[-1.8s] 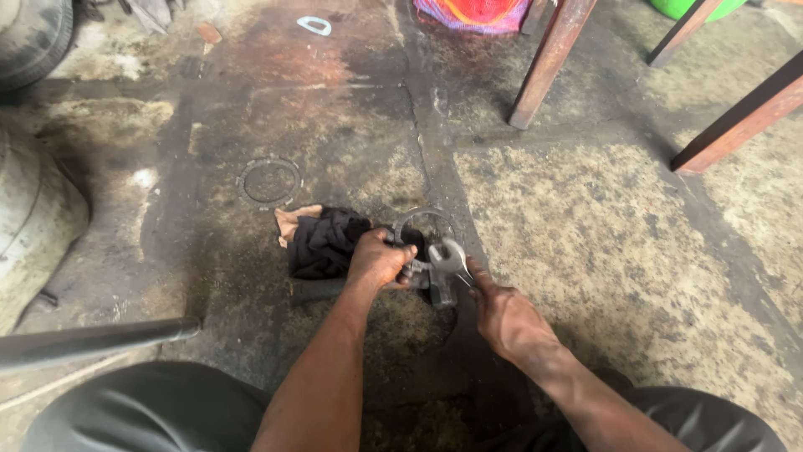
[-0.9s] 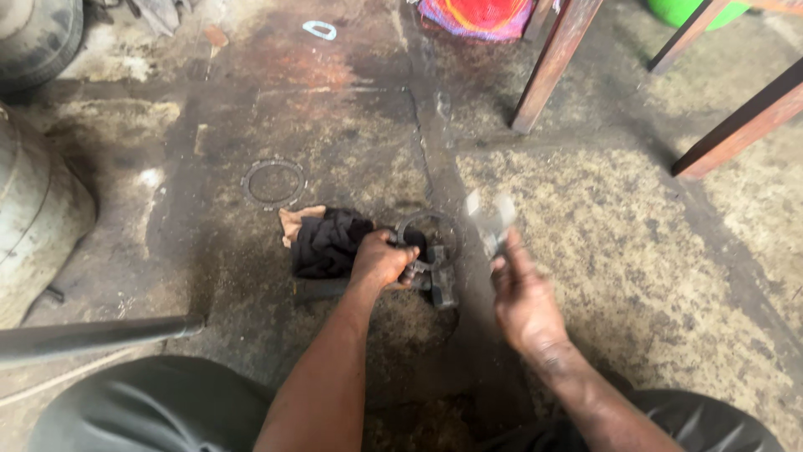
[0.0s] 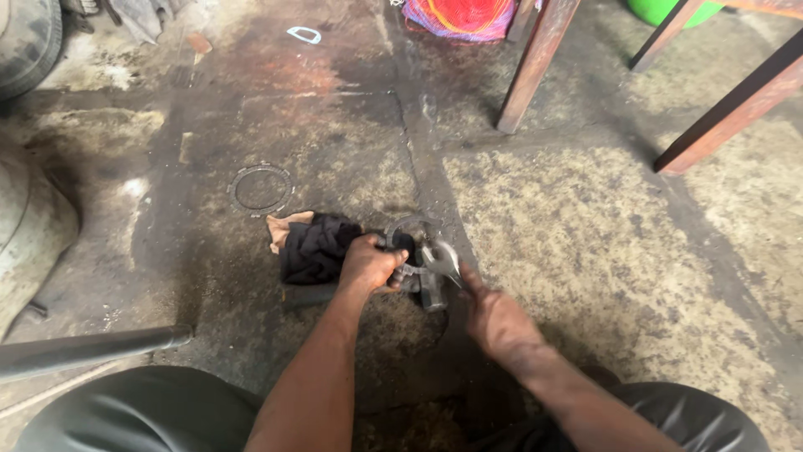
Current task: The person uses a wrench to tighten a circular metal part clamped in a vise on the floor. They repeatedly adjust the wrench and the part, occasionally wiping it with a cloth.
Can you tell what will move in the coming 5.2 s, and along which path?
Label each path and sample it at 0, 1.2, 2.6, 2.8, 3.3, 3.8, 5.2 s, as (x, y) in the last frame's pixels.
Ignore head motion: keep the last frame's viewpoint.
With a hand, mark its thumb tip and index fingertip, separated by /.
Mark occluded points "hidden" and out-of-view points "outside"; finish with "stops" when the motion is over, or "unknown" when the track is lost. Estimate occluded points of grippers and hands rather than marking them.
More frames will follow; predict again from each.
large silver open-end wrench: (464, 288) (465, 287) (483, 275) (469, 291) (490, 263) (485, 261) (468, 289)
left hand: (406, 251)/(399, 251) (410, 251)/(399, 248) (413, 252)/(407, 254) (414, 255)/(406, 253) (415, 260)/(391, 230) (414, 262)/(402, 243) (417, 259)/(403, 245)
right hand: (478, 291)/(464, 268) (478, 296)/(467, 266) (487, 285)/(487, 253) (476, 305)/(471, 271) (492, 273)/(490, 246) (498, 282)/(486, 255) (479, 290)/(470, 269)

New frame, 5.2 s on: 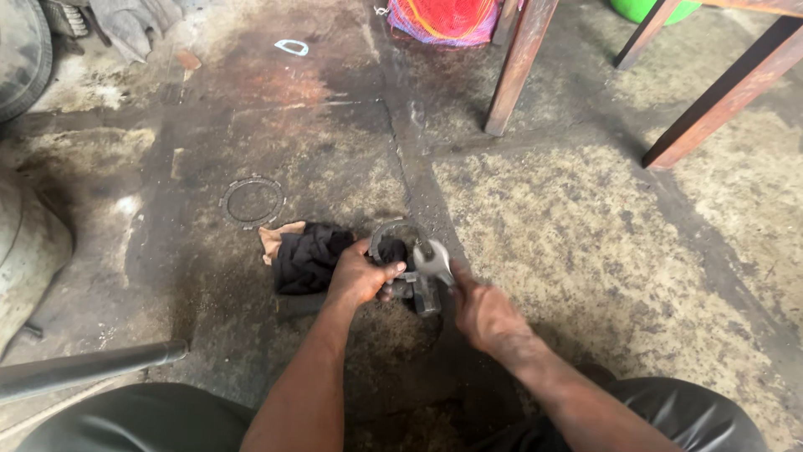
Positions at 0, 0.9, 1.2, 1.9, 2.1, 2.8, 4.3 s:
large silver open-end wrench: (457, 290) (489, 271) (469, 283) (490, 254) (466, 288) (471, 274) (467, 290)
left hand: (405, 263)/(391, 249) (405, 267)/(389, 236) (402, 266)/(383, 226) (405, 268)/(400, 254) (405, 265)/(401, 255) (405, 263)/(401, 255) (404, 266)/(394, 257)
right hand: (467, 291)/(458, 271) (487, 277)/(489, 256) (476, 281)/(472, 257) (493, 270)/(485, 259) (475, 298)/(484, 288) (488, 295)/(490, 277) (480, 289)/(471, 275)

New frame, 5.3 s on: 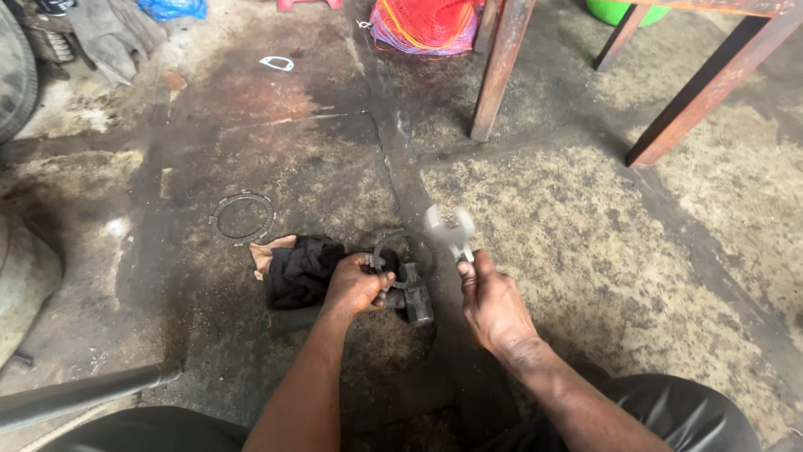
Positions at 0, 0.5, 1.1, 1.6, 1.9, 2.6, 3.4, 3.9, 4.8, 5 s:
large silver open-end wrench: (468, 262) (470, 274) (463, 268) (452, 281) (467, 273) (448, 291) (448, 299) stops
toothed metal clutch ring: (400, 259) (399, 258) (396, 253) (392, 260) (396, 259) (405, 264) (401, 267) (416, 274) (423, 271) (426, 271)
left hand: (392, 275)/(384, 268) (391, 274)/(385, 269) (390, 271)/(383, 267) (387, 276)/(381, 272) (387, 275)/(382, 272) (392, 269)/(386, 249) (394, 264)/(390, 245) (395, 262)/(392, 255) (396, 271)/(398, 261) (397, 273)/(398, 263)
right hand: (471, 279)/(469, 274) (474, 280)/(470, 273) (462, 277)/(465, 271) (457, 300)/(452, 284) (469, 281)/(471, 257) (445, 290)/(454, 307) (449, 296)/(459, 309) (448, 301)/(458, 315) (449, 304)/(462, 313) (449, 296)/(455, 306)

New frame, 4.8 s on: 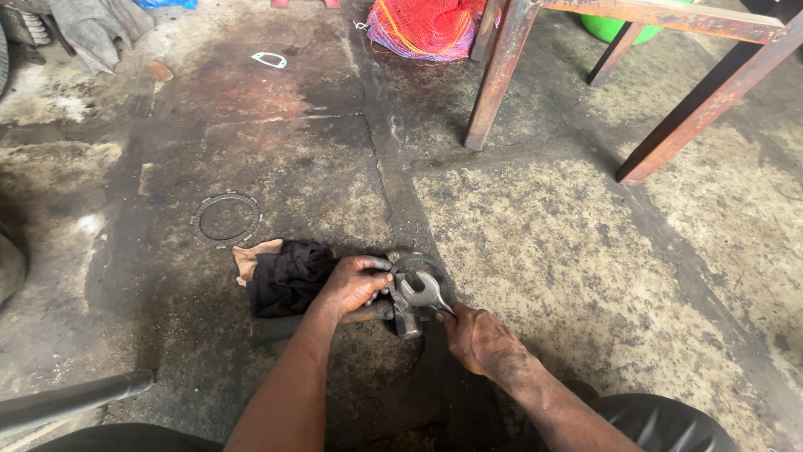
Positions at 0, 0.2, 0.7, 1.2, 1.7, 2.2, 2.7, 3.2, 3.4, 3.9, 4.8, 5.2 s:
large silver open-end wrench: (450, 313) (448, 309) (441, 306) (444, 306) (452, 294) (462, 288) (440, 314) (452, 297) (441, 297) (436, 311) (443, 301) (437, 310)
right hand: (444, 316)/(456, 325) (444, 308)/(450, 318) (444, 306)/(446, 304) (456, 314)/(455, 302) (457, 307)/(462, 295) (454, 302)/(459, 291) (447, 321)/(447, 307) (441, 310)/(451, 311) (439, 301)/(450, 300) (450, 306)/(455, 293) (436, 313)/(448, 312) (428, 308)/(448, 321)

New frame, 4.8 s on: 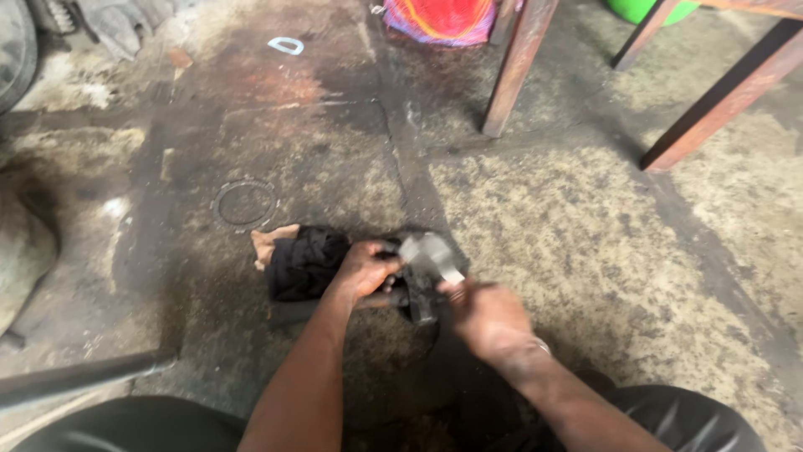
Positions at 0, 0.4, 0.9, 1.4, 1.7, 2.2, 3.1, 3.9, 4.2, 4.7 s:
large silver open-end wrench: (457, 282) (451, 291) (467, 268) (460, 291) (515, 266) (509, 267) (464, 289) (465, 278) (481, 270) (449, 300)
toothed metal clutch ring: (425, 261) (425, 259) (428, 256) (423, 259) (429, 232) (449, 239) (393, 270) stops
left hand: (400, 261)/(401, 257) (402, 257)/(403, 257) (400, 257)/(399, 255) (396, 255)/(395, 256) (399, 241)/(401, 242) (416, 253)/(417, 235) (383, 231)/(377, 243) (378, 231)/(375, 243) stops
right hand: (449, 294)/(461, 293) (442, 289)/(461, 302) (457, 287)/(465, 293) (458, 301)/(475, 292) (482, 255)/(494, 272) (476, 259)/(490, 250) (467, 291)/(465, 295) (473, 295)/(474, 283) (472, 297)/(470, 289) (459, 306)/(461, 294)

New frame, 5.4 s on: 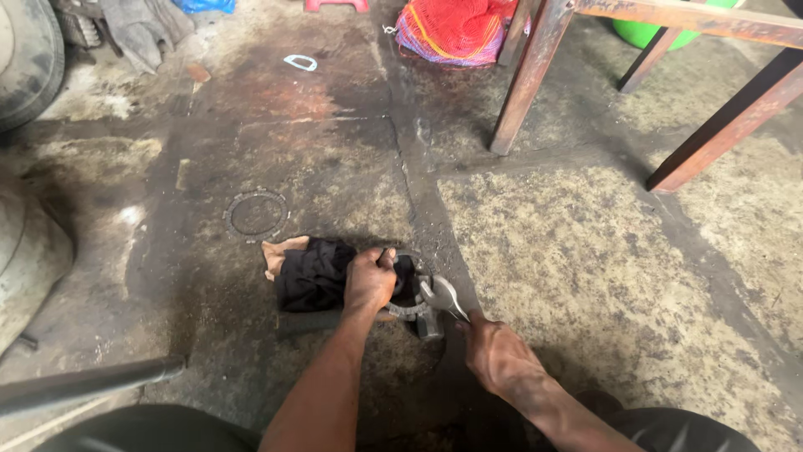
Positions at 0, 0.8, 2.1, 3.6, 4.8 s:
large silver open-end wrench: (467, 320) (481, 296) (468, 315) (474, 289) (490, 286)
right hand: (473, 308)/(476, 319) (490, 313)/(491, 293) (484, 321)/(481, 304) (482, 304)/(480, 302) (483, 309)/(488, 306)

